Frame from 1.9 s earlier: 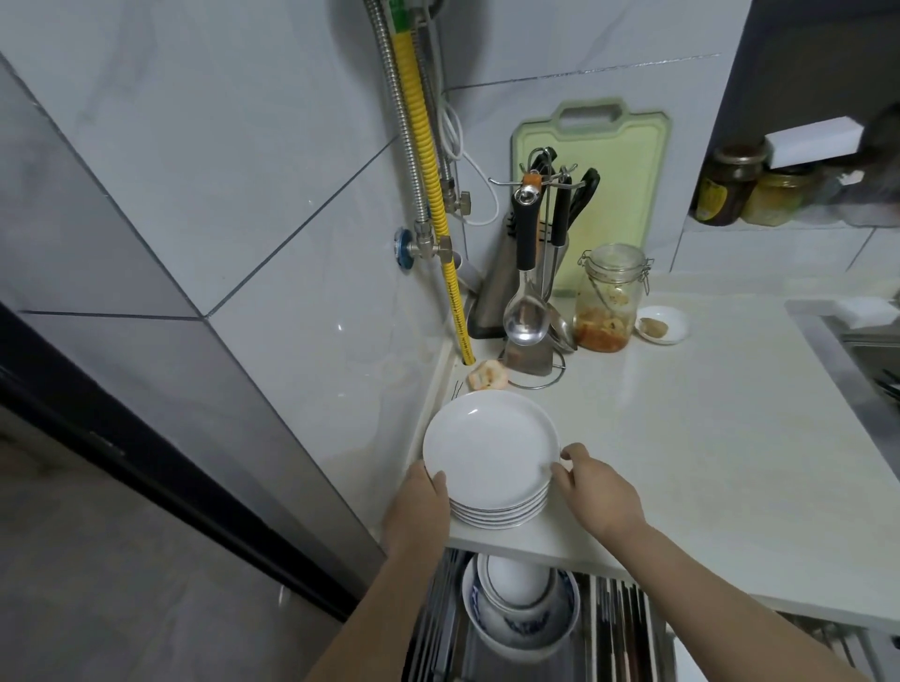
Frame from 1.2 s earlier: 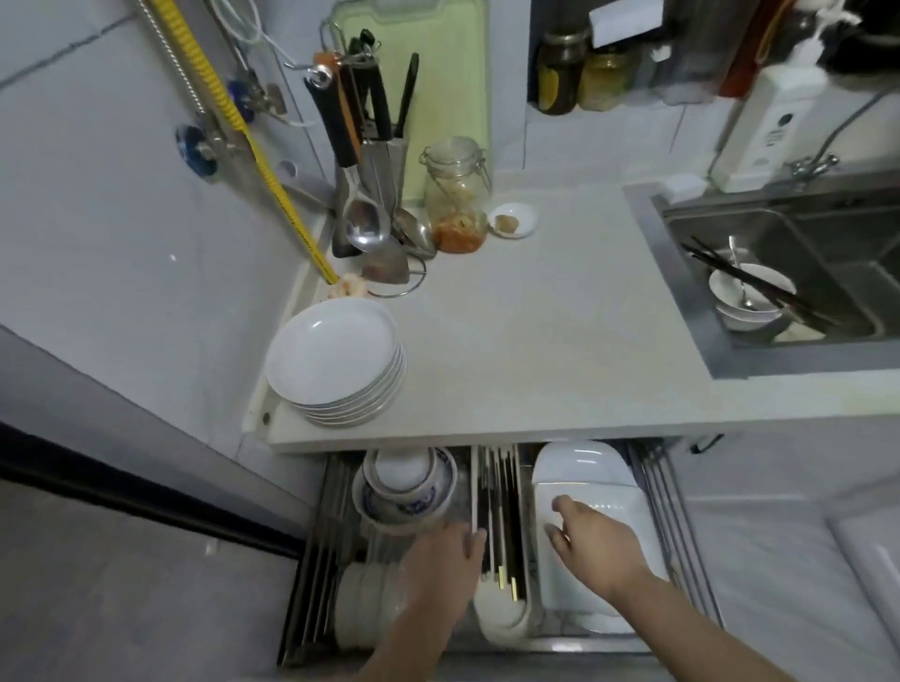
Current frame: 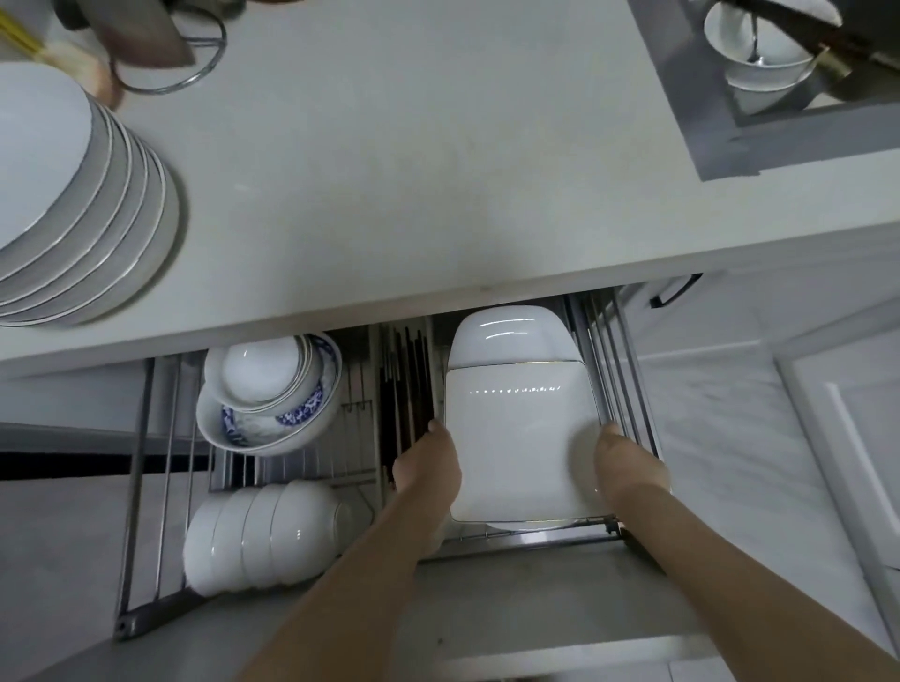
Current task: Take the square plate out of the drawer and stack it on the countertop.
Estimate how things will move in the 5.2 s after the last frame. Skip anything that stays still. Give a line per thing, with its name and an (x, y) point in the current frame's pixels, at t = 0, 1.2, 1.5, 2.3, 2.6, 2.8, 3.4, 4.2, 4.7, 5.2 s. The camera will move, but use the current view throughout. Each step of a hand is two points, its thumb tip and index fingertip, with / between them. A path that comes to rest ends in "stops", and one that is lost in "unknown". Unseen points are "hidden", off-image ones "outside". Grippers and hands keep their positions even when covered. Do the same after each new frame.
square white plate with gold rim: (523, 442) (358, 357) (315, 240) (339, 177) (336, 176) (327, 170) (325, 157) stops
square white plate with gold rim: hidden (534, 428) (534, 428) (534, 428) (534, 428) (534, 428) (534, 428) (523, 442) (510, 441) (462, 461)
left hand: (441, 451)/(425, 417) (176, 371)/(176, 355) (138, 270)/(145, 247) (206, 211)/(214, 188) (228, 207)/(214, 204) (236, 245)/(214, 235) (419, 451)/(392, 417) (452, 440)/(436, 423) (415, 454)/(412, 442) (312, 504)/(310, 502)
right hand: (623, 456)/(617, 425) (535, 360)/(541, 365) (484, 235)/(484, 234) (469, 168)/(466, 165) (456, 169)/(468, 172) (446, 209)/(473, 220) (545, 421)/(561, 421) (615, 444)/(611, 426) (620, 455)/(611, 421) (615, 478)/(594, 443)

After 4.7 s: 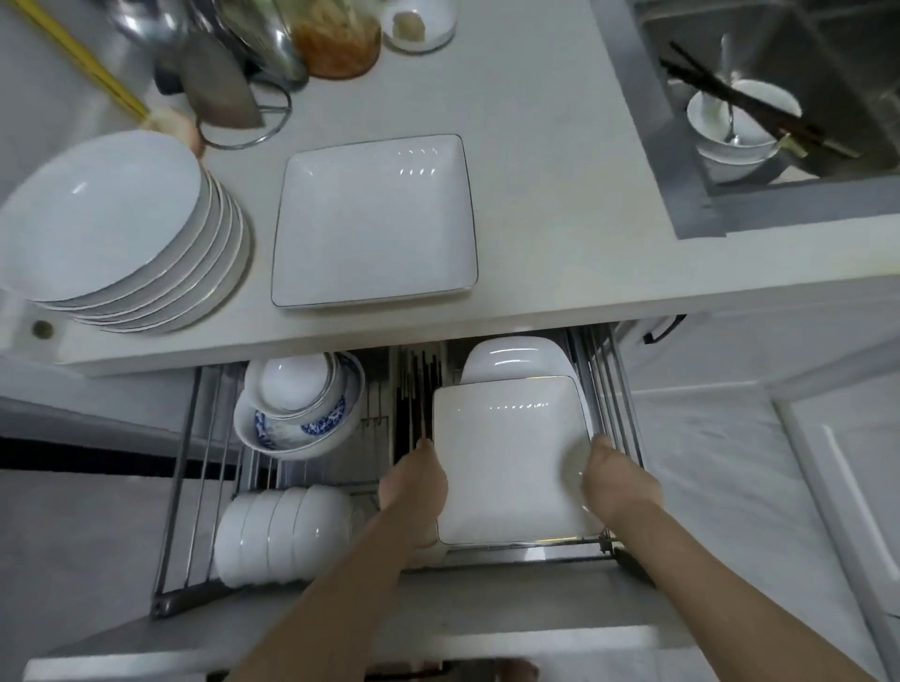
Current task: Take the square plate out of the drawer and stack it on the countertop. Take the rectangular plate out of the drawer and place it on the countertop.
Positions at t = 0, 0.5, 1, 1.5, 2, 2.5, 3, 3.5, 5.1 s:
square white plate with gold rim: (513, 460) (470, 466) (387, 313) (384, 202) (384, 221) (382, 221) (370, 217) stops
long white rounded rectangular plate: (516, 360) (516, 360) (516, 360) (516, 360) (516, 360) (516, 360) (516, 360) (516, 360) (517, 443)
left hand: (427, 463)/(425, 453) (346, 491)/(344, 488) (210, 333)/(210, 331) (240, 207)/(253, 206) (269, 231)/(274, 213) (274, 235)/(278, 214) (285, 290)/(271, 264) (430, 421)/(420, 416) (445, 437)/(441, 439)
right hand: (610, 472)/(604, 443) (597, 479)/(582, 452) (525, 308)/(525, 302) (497, 182)/(494, 180) (478, 204)/(475, 204) (485, 208)/(481, 208) (478, 264)/(482, 275) (555, 419)/(554, 414) (597, 442)/(603, 441)

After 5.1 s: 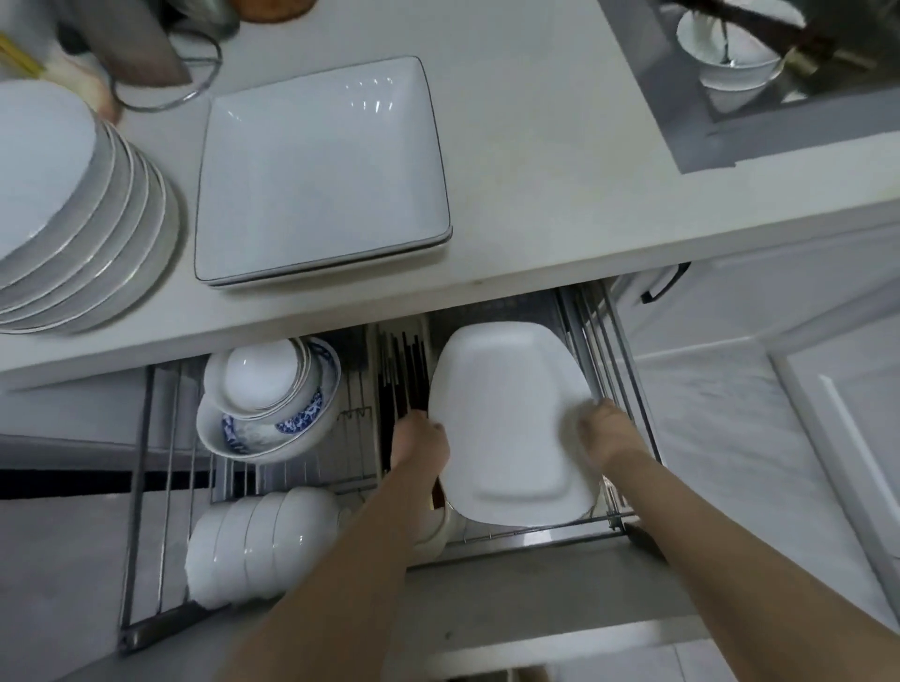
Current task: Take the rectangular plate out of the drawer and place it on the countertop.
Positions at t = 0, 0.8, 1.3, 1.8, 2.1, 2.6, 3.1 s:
long white rounded rectangular plate: (513, 422) (592, 507) (872, 492) (797, 177) (703, 89) (621, 92) (601, 96)
left hand: (433, 423)/(430, 425) (414, 490)/(407, 484) (511, 476)/(526, 566) (502, 228)/(532, 232) (493, 150)/(512, 116) (468, 115)/(489, 132) (528, 119)/(521, 140)
right hand: (600, 413)/(606, 411) (729, 478)/(745, 485) outside outside (830, 117)/(821, 110) (721, 106)/(714, 100) (696, 110)/(694, 101)

